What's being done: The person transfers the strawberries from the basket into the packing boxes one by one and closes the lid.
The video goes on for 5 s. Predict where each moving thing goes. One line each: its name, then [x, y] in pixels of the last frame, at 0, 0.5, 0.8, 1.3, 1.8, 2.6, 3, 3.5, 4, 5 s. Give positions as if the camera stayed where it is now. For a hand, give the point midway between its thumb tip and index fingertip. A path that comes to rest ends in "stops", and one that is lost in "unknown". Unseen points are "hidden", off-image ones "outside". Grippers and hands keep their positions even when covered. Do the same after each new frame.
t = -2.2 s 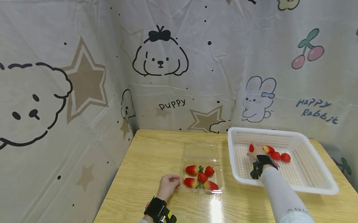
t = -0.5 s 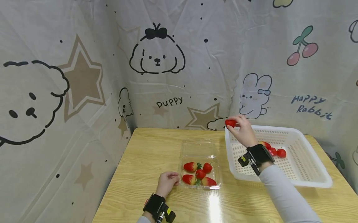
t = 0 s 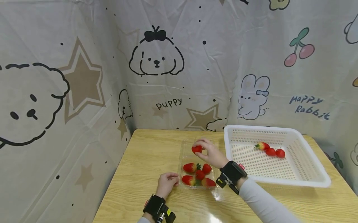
small red strawberry: [197, 149] [188, 169] [188, 172] stops
red and yellow strawberry with green leaves: [263, 146] [263, 146] [263, 146] [263, 146] [263, 146] [263, 146] [263, 146] [260, 146] [259, 150] [256, 131]
right hand: [190, 149] [180, 168] [180, 171] [181, 173] [184, 163] [249, 125] [252, 140] [251, 146] [251, 150] [246, 130]

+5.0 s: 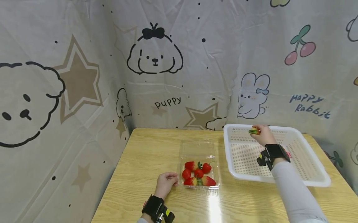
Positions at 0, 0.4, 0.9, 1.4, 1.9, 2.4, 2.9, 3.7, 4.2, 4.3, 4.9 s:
red and yellow strawberry with green leaves: [256, 131] [242, 118] [220, 128] [202, 156] [204, 172] stops
right hand: [246, 130] [234, 118] [212, 128] [195, 155] [198, 170] [198, 171] [199, 162] [254, 131] [261, 145] [261, 147] [260, 150]

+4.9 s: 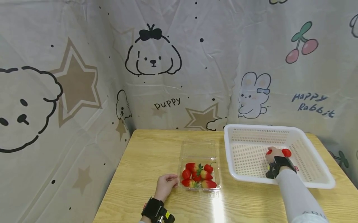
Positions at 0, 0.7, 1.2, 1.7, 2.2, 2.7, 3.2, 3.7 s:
small red strawberry: [271, 152] [270, 146] [263, 130] [232, 132] [204, 159] [194, 177] [195, 179] [196, 180]
right hand: [261, 151] [261, 144] [253, 128] [225, 131] [197, 157] [188, 173] stops

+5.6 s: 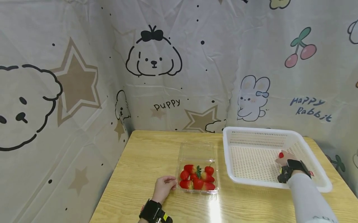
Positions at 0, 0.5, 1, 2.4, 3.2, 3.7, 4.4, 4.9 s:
small red strawberry: hidden [278, 156] [274, 166] [210, 145] [189, 174] [190, 176] stops

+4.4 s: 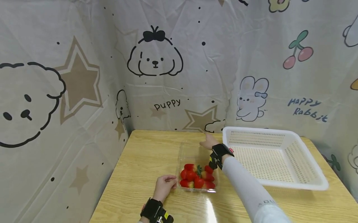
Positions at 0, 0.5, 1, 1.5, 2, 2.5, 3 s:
clear plastic box with hinged lid: [197, 167] [197, 166] [197, 165] [196, 163] [199, 171] [199, 176] hidden
right hand: [197, 136] [201, 147] [203, 144] [208, 134] [214, 151] [212, 179] unknown

